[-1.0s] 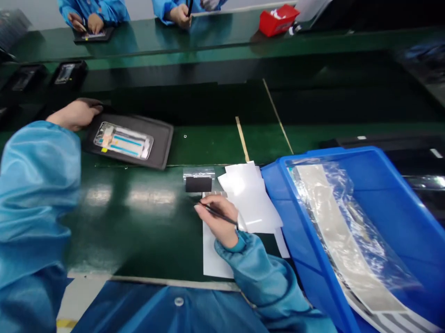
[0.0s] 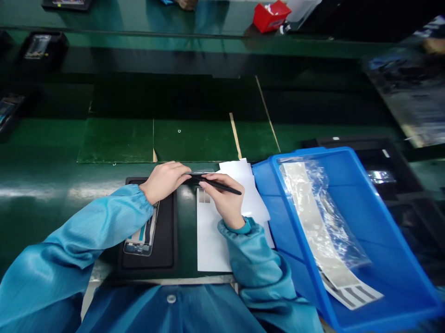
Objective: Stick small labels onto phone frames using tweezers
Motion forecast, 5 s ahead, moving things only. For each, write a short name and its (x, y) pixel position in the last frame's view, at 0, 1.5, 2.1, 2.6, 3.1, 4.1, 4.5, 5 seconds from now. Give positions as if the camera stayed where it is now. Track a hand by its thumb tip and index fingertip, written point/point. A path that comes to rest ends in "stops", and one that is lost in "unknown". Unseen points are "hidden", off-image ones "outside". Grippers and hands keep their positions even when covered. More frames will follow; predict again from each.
black tray with phone frame: (149, 228) (147, 222) (161, 221) (157, 220) stops
black tweezers: (218, 185) (213, 194) (179, 208) (175, 210) (174, 209) (179, 209) (234, 212) (235, 208)
thin black adhesive strip: hidden (186, 192) (154, 210) (150, 211) (151, 212) hidden hidden hidden
left hand: (188, 175)/(189, 173) (130, 196)/(124, 198) (138, 237)/(133, 219) (140, 224)/(140, 212) (144, 223)/(145, 212) (148, 230)/(154, 213) (143, 216)/(143, 198) (202, 202)/(206, 193)
right hand: (202, 182)/(206, 178) (192, 195)/(199, 191) (160, 209)/(167, 207) (157, 210)/(162, 209) (157, 209)/(161, 208) (162, 208)/(166, 207) (215, 207)/(222, 204) (219, 204)/(223, 200)

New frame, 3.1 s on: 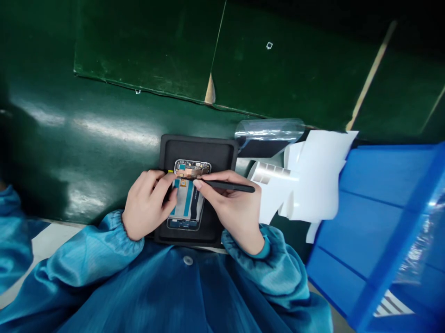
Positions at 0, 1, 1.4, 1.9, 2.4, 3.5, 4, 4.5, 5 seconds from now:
black tweezers: (225, 185) (234, 188) (328, 215) (313, 201) (307, 198) (304, 196) (327, 223) (279, 205) (233, 201)
white backing sheet with gray labels: (268, 192) (268, 192) (268, 192) (271, 216) (270, 216) (262, 213) (265, 195) stops
small gray label: hidden hidden hidden hidden hidden (268, 169) (264, 192) (225, 191) (195, 189)
left hand: (173, 188)/(176, 176) (175, 197)/(187, 179) (175, 184)/(180, 160) (260, 180)/(269, 169) (257, 177)/(267, 166) (256, 177)/(263, 168) (264, 194)/(265, 188) (224, 186)/(223, 191) (170, 184)/(174, 178)
right hand: (197, 179)/(202, 178) (206, 180)/(211, 179) (290, 196)/(302, 195) (287, 189)/(296, 185) (284, 187)/(291, 183) (281, 186)/(286, 181) (284, 207)/(301, 205) (242, 198)/(254, 192) (205, 192)/(212, 190)

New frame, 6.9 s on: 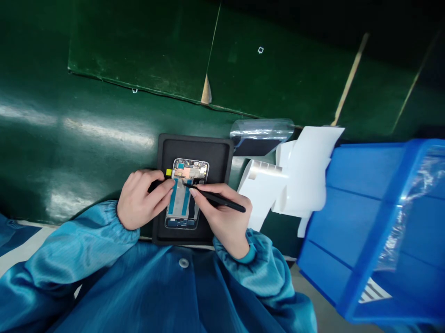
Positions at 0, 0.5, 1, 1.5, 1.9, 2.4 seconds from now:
black tweezers: (216, 198) (225, 202) (227, 201) (231, 202) (216, 203) (221, 204)
left hand: (168, 189)/(174, 182) (169, 192)/(181, 183) (167, 195)/(179, 186) (162, 186)/(163, 165) stops
right hand: (194, 191)/(197, 188) (200, 192)/(205, 189) (202, 192)/(207, 188) (205, 194)/(209, 191) (198, 195)/(197, 192) (201, 194)/(203, 190)

